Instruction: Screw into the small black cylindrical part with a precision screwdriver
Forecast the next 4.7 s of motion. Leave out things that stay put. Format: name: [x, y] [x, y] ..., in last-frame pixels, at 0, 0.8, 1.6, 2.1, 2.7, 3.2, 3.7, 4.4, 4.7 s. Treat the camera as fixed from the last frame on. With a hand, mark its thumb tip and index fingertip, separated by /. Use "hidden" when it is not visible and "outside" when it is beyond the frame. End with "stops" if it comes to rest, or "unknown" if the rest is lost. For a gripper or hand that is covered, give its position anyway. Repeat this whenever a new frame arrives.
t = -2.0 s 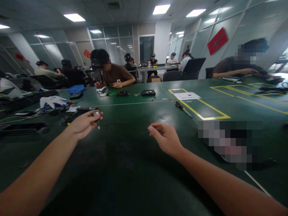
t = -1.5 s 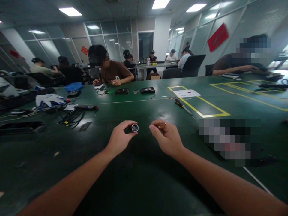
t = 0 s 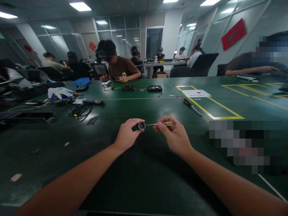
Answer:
precision screwdriver: [161, 124] [160, 127] [159, 124] [159, 122] [159, 124] [154, 125] stops
left hand: [142, 129]/[145, 122] [144, 131]/[147, 125] [144, 131]/[147, 125] [142, 130]/[146, 123] [143, 130]/[146, 123] [139, 126]/[140, 118] stops
right hand: [157, 123]/[158, 124] [151, 128]/[151, 130] [158, 122]/[157, 122] [164, 116]/[161, 120] [159, 122]/[156, 122] [154, 125]/[152, 124] [156, 124]/[154, 124] [154, 128]/[150, 127] [154, 127]/[150, 128]

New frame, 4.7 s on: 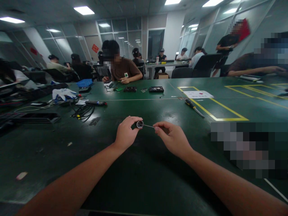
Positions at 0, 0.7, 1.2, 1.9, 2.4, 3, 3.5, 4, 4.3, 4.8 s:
precision screwdriver: [156, 127] [155, 127] [157, 129] [156, 128] [160, 123] [159, 123] [157, 129] stops
right hand: [155, 128]/[152, 128] [154, 129]/[156, 129] [154, 129]/[156, 128] [156, 129]/[152, 127] [161, 119]/[158, 122] [161, 122]/[158, 121] [156, 131]/[151, 128] [159, 127]/[156, 126] [155, 131]/[151, 129] [157, 127]/[153, 126]

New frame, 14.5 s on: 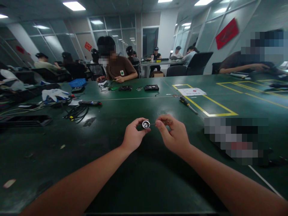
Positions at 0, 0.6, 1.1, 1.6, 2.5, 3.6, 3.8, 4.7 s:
precision screwdriver: [160, 124] [161, 120] [161, 119] [160, 122] [160, 121] [158, 121] [159, 121] [157, 118]
left hand: [150, 129]/[148, 121] [147, 128]/[147, 120] [145, 127]/[146, 119] [147, 127]/[146, 119] [146, 127]/[147, 119] stops
right hand: [157, 121]/[157, 123] [159, 115]/[158, 121] [163, 112]/[161, 118] [158, 121]/[156, 123] [158, 117]/[157, 121] [158, 118]/[156, 121] [158, 119]/[156, 121] [159, 117]/[156, 114]

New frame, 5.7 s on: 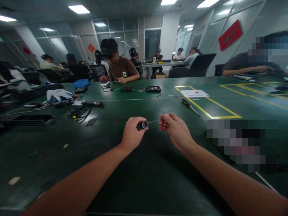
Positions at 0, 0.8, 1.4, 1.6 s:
right hand: [163, 113]/[161, 118] [160, 120]/[158, 120] [162, 115]/[160, 117] [161, 115]/[161, 117]

